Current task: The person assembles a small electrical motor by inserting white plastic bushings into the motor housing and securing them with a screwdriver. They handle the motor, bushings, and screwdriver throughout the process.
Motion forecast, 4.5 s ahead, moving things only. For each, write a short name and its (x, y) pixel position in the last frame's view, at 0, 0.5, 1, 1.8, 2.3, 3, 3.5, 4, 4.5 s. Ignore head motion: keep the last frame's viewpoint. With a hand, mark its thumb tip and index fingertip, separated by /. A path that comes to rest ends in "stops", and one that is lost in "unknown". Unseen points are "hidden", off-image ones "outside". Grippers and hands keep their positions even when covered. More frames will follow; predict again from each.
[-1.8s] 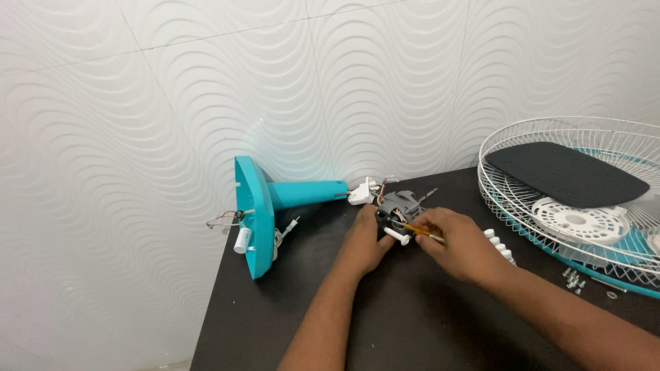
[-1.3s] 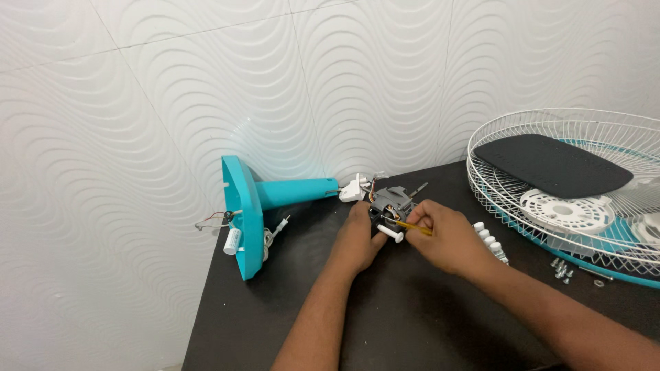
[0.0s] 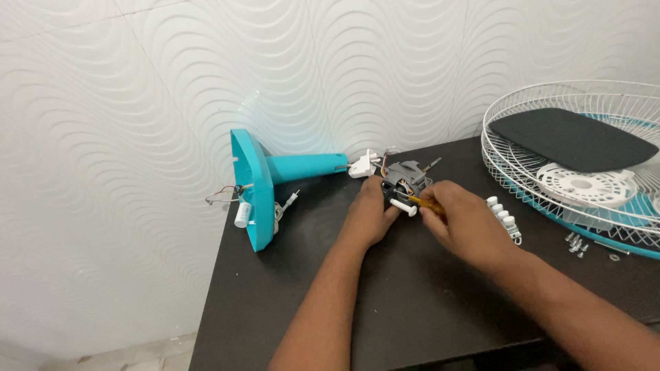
grey electric fan motor: (405, 182) (412, 179) (416, 176) (411, 179) (414, 193) (441, 211) stops
yellow-handled screwdriver: (423, 202) (427, 200) (416, 200) (431, 207) (419, 215) (440, 209) (449, 195) (436, 220) (426, 220)
left hand: (400, 207)/(381, 183) (400, 209)/(382, 182) (400, 209)/(381, 182) (399, 210)/(381, 183) (396, 219)/(381, 190) (345, 228)/(340, 215) (329, 216)/(347, 214) (352, 227)/(312, 202) (372, 237)/(357, 222)
right hand: (422, 211)/(425, 196) (427, 205)/(431, 188) (425, 198)/(416, 205) (424, 209)/(433, 202) (425, 210)/(422, 219) (452, 231)/(442, 215) (447, 222)/(443, 204) (431, 237)/(435, 213) (420, 248)/(423, 205)

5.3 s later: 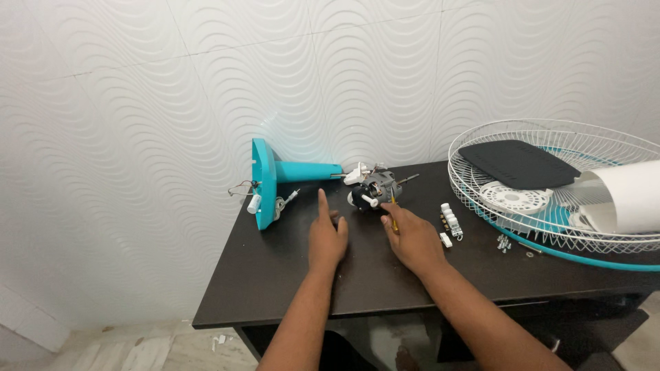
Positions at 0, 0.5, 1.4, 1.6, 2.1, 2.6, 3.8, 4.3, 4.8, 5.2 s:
grey electric fan motor: (375, 190) (375, 190) (375, 190) (375, 190) (375, 190) (379, 184) (333, 213) stops
yellow-handled screwdriver: (394, 213) (394, 208) (403, 210) (403, 210) (408, 214) hidden (409, 209) stops
left hand: (342, 221)/(317, 190) (342, 215)/(331, 205) (349, 221)/(341, 206) (351, 221)/(343, 207) (361, 214)/(347, 197) (374, 200)/(365, 180) (310, 223)/(297, 197) (313, 233)/(307, 204) (310, 231)/(301, 205) (301, 202)/(295, 190)
right hand: (383, 217)/(384, 204) (381, 222)/(378, 201) (385, 227)/(393, 215) (382, 232)/(394, 221) (388, 230)/(400, 222) (395, 207)/(395, 194) (370, 234)/(368, 228) (373, 246)/(372, 241) (385, 231)/(389, 222) (371, 226)/(366, 212)

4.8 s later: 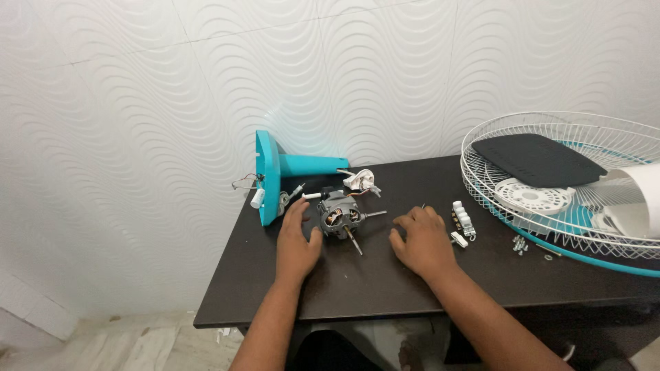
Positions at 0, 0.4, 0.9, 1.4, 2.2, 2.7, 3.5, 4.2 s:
left hand: (315, 230)/(306, 202) (307, 199)/(300, 187) (310, 194)/(313, 189) (313, 191)/(311, 186) (327, 196)/(324, 193) (292, 190)/(291, 198) (297, 190)/(296, 208) (295, 191)/(293, 212)
right hand: (393, 231)/(397, 222) (379, 225)/(373, 211) (370, 221)/(370, 213) (380, 215)/(377, 207) (367, 232)/(366, 228) (366, 242)/(370, 232) (383, 228)/(387, 228) (386, 232)/(391, 227)

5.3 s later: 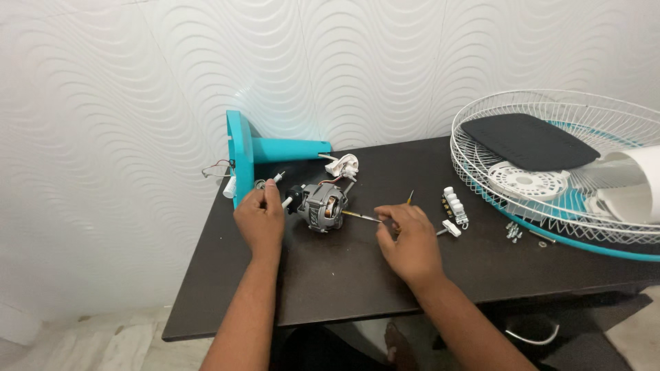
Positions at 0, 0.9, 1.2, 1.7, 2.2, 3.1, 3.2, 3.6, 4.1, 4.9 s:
grey electric fan motor: (322, 206) (321, 205) (321, 205) (321, 204) (325, 207) (321, 207) (322, 208) (323, 213) (327, 213) (341, 210)
left hand: (269, 181)/(267, 205) (274, 184)/(268, 177) (276, 181)/(271, 178) (295, 185)/(281, 176) (298, 199)/(279, 180) (287, 216)/(277, 203) (286, 218)/(279, 206) (297, 232)/(288, 228) (295, 241)/(283, 204) (345, 243)/(335, 216)
right hand: (381, 228)/(379, 211) (473, 315)/(471, 291) (480, 300)/(476, 287) (451, 289)/(464, 285) (371, 252)/(386, 231) (381, 215)/(381, 222) (379, 218)/(380, 218) (390, 210)/(400, 196) (394, 207)/(405, 196) (357, 225)/(359, 235)

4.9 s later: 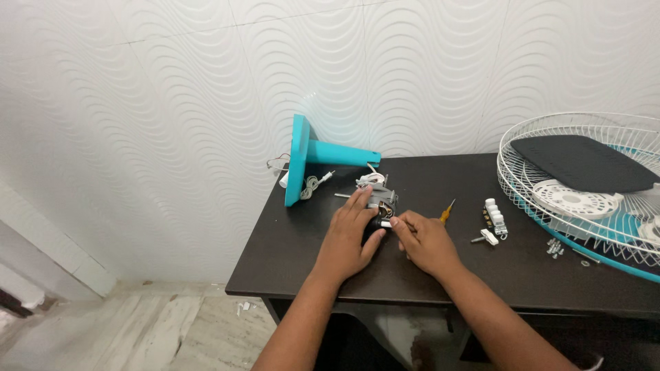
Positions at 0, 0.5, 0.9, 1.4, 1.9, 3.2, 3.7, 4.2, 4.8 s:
left hand: (381, 233)/(375, 209) (374, 228)/(357, 209) (372, 226)/(357, 206) (371, 225)/(356, 213) (372, 227)/(355, 219) stops
right hand: (393, 220)/(394, 230) (392, 222)/(398, 226) (389, 222)/(394, 226) (389, 223)/(393, 225) (390, 226)/(394, 224) (392, 229)/(395, 219) (392, 226)/(399, 222) (392, 230)/(395, 216) (391, 226)/(399, 221)

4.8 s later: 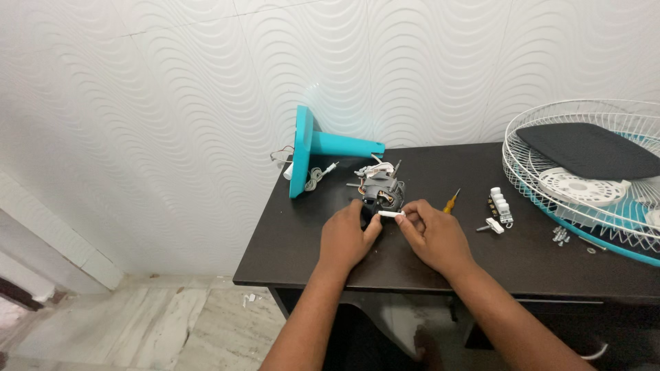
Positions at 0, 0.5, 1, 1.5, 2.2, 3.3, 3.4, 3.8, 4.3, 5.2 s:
grey electric fan motor: (382, 193) (380, 192) (380, 193) (379, 194) (382, 192) (383, 192) (383, 190) (388, 192) (393, 192) (397, 193)
left hand: (379, 216)/(361, 214) (374, 216)/(362, 214) (378, 215)/(364, 218) (377, 216)/(364, 218) (377, 216)/(366, 213) (383, 214)/(364, 200) (382, 215)/(365, 200) (374, 218)/(376, 202) (377, 211)/(365, 190) (367, 216)/(347, 192)
right hand: (399, 218)/(407, 212) (397, 216)/(403, 215) (397, 215)/(402, 209) (397, 218)/(401, 208) (405, 224)/(407, 197) (404, 211)/(409, 204) (404, 211)/(409, 202) (408, 205)/(416, 195) (397, 218)/(406, 196) (403, 217)/(412, 194)

